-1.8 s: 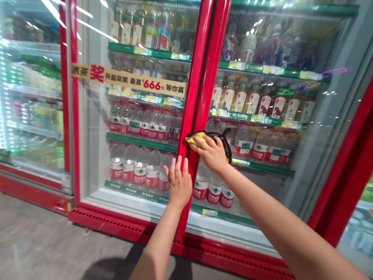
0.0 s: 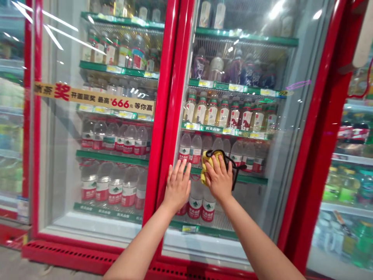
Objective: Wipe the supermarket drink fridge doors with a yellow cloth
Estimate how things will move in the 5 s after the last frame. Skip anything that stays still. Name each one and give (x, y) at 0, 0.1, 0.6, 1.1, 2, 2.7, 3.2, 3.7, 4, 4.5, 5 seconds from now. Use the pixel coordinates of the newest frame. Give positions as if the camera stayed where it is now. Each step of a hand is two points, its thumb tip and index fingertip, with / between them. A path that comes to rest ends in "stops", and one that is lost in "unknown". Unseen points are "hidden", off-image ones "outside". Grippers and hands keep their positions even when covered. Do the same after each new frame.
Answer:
yellow cloth with black trim: (217, 166) (221, 177) (246, 174) (261, 176) (286, 172) (289, 182) (283, 170) (265, 168) (263, 150) (243, 152) (224, 150)
left hand: (188, 181)/(191, 164) (191, 181)/(193, 165) (209, 180)/(213, 164) (222, 178)/(227, 162) (247, 184)/(260, 170) (252, 182)/(265, 167) (247, 181)/(260, 167) (234, 178)/(246, 162) (224, 173)/(232, 157) (202, 172)/(209, 155) (183, 175)/(190, 158)
right hand: (204, 174)/(202, 164) (207, 181)/(206, 171) (232, 178)/(232, 166) (247, 178)/(248, 166) (277, 179)/(276, 166) (284, 183)/(289, 169) (275, 174)/(272, 162) (255, 172)/(252, 161) (250, 154)/(252, 141) (230, 154)/(232, 143) (212, 153)/(211, 142)

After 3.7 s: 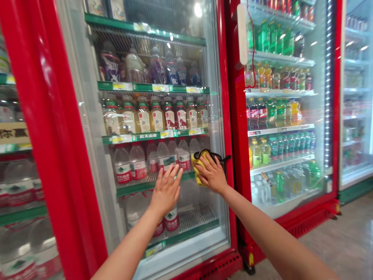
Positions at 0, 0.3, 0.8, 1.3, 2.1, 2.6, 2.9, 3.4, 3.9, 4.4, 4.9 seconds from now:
yellow cloth with black trim: (206, 166) (199, 150) (181, 158) (161, 162) (129, 195) (118, 194) (113, 185) (114, 194) (98, 195) (100, 200) (100, 187)
left hand: (179, 187)/(183, 169) (167, 186)/(169, 168) (141, 196)/(142, 175) (116, 210)/(119, 187) (91, 231)/(92, 205) (86, 235)/(83, 209) unknown
right hand: (199, 173)/(194, 162) (189, 157)/(188, 144) (170, 164)/(168, 152) (148, 171)/(144, 158) (117, 207)/(103, 200) (101, 209)/(90, 203) (95, 202)/(87, 193) (94, 211)/(84, 203) (85, 210)/(71, 208) (87, 214)/(71, 211) (89, 202)/(73, 197)

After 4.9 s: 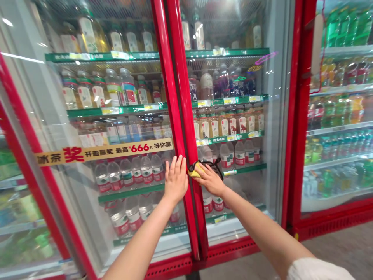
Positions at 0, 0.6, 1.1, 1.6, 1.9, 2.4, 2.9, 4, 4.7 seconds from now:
yellow cloth with black trim: (204, 171) (206, 162) (213, 159) (213, 145) (209, 145) (212, 155) (215, 149) (224, 160) (234, 148)
left hand: (186, 175)/(186, 158) (193, 170)/(192, 154) (195, 170)/(193, 153) (218, 160)/(216, 144) (223, 147)/(217, 133) (224, 156)/(221, 143) (226, 153)/(225, 140) (238, 169)/(238, 156) (240, 152)/(245, 144)
right hand: (200, 179)/(192, 176) (198, 172)/(193, 165) (206, 167)/(200, 160) (223, 140)/(220, 126) (235, 146)/(228, 141) (250, 157)/(242, 150) (258, 159)/(250, 152) (275, 162)/(268, 157) (278, 154)/(271, 149)

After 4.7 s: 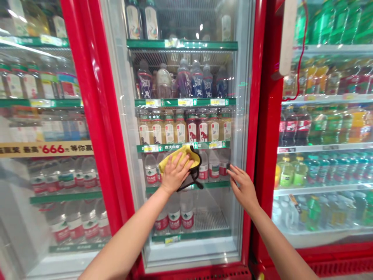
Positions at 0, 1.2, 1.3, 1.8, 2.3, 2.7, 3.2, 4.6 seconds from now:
yellow cloth with black trim: (180, 165) (212, 153) (217, 161) (219, 167) (234, 162) (236, 151) (227, 148) (190, 143)
left hand: (188, 170)/(194, 161) (221, 162)/(229, 149) (227, 173)/(234, 159) (230, 178)/(238, 165) (244, 175)/(255, 164) (246, 161)/(255, 148) (240, 156)/(247, 141) (204, 149)/(204, 133)
right hand: (231, 179)/(225, 171) (247, 183)/(239, 170) (248, 185)/(239, 170) (250, 183)/(245, 168) (267, 170)/(262, 161) (273, 167)/(265, 158) (275, 161)/(265, 153) (233, 162)/(227, 147)

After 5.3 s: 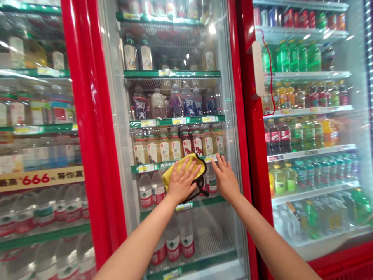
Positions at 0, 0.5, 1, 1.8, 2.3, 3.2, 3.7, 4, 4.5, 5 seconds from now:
yellow cloth with black trim: (185, 174) (179, 176) (150, 177) (139, 177) (142, 183) (109, 183) (109, 166) (122, 177) (132, 167) (132, 164)
left hand: (196, 181)/(201, 166) (188, 183)/(195, 168) (161, 182)/(166, 167) (155, 192)/(155, 173) (154, 192)/(158, 178) (130, 191)/(122, 170) (128, 175)/(122, 153) (138, 184)/(135, 162) (148, 175)/(146, 158) (150, 172)/(149, 154)
right hand: (221, 175)/(210, 159) (218, 176)/(211, 159) (196, 179)/(187, 165) (177, 173)/(167, 161) (176, 174)/(167, 161) (175, 175)/(167, 162) (176, 175)/(166, 162) (176, 175)/(167, 162) (176, 174)/(167, 161) (183, 171)/(172, 161)

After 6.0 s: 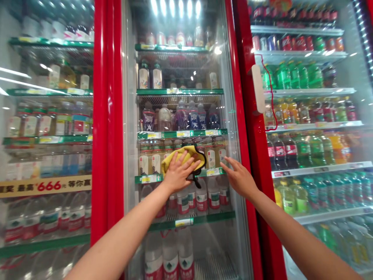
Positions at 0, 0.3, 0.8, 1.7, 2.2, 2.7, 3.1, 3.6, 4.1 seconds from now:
yellow cloth with black trim: (184, 162) (196, 146) (199, 141) (234, 166) (231, 140) (219, 141) (205, 151) (193, 147) (174, 141)
left hand: (193, 180)/(201, 161) (210, 157)/(209, 138) (215, 151)/(212, 133) (240, 184)/(249, 168) (242, 154)/(246, 138) (232, 153)/(234, 135) (215, 164)/(220, 146) (204, 160)/(207, 142) (189, 151)/(188, 133)
right hand: (231, 172)/(220, 164) (237, 167)/(226, 159) (245, 168)/(233, 160) (262, 162)/(255, 145) (263, 152)/(253, 141) (251, 152)/(243, 139) (234, 152)/(227, 140) (222, 153)/(212, 139) (210, 153)/(200, 141)

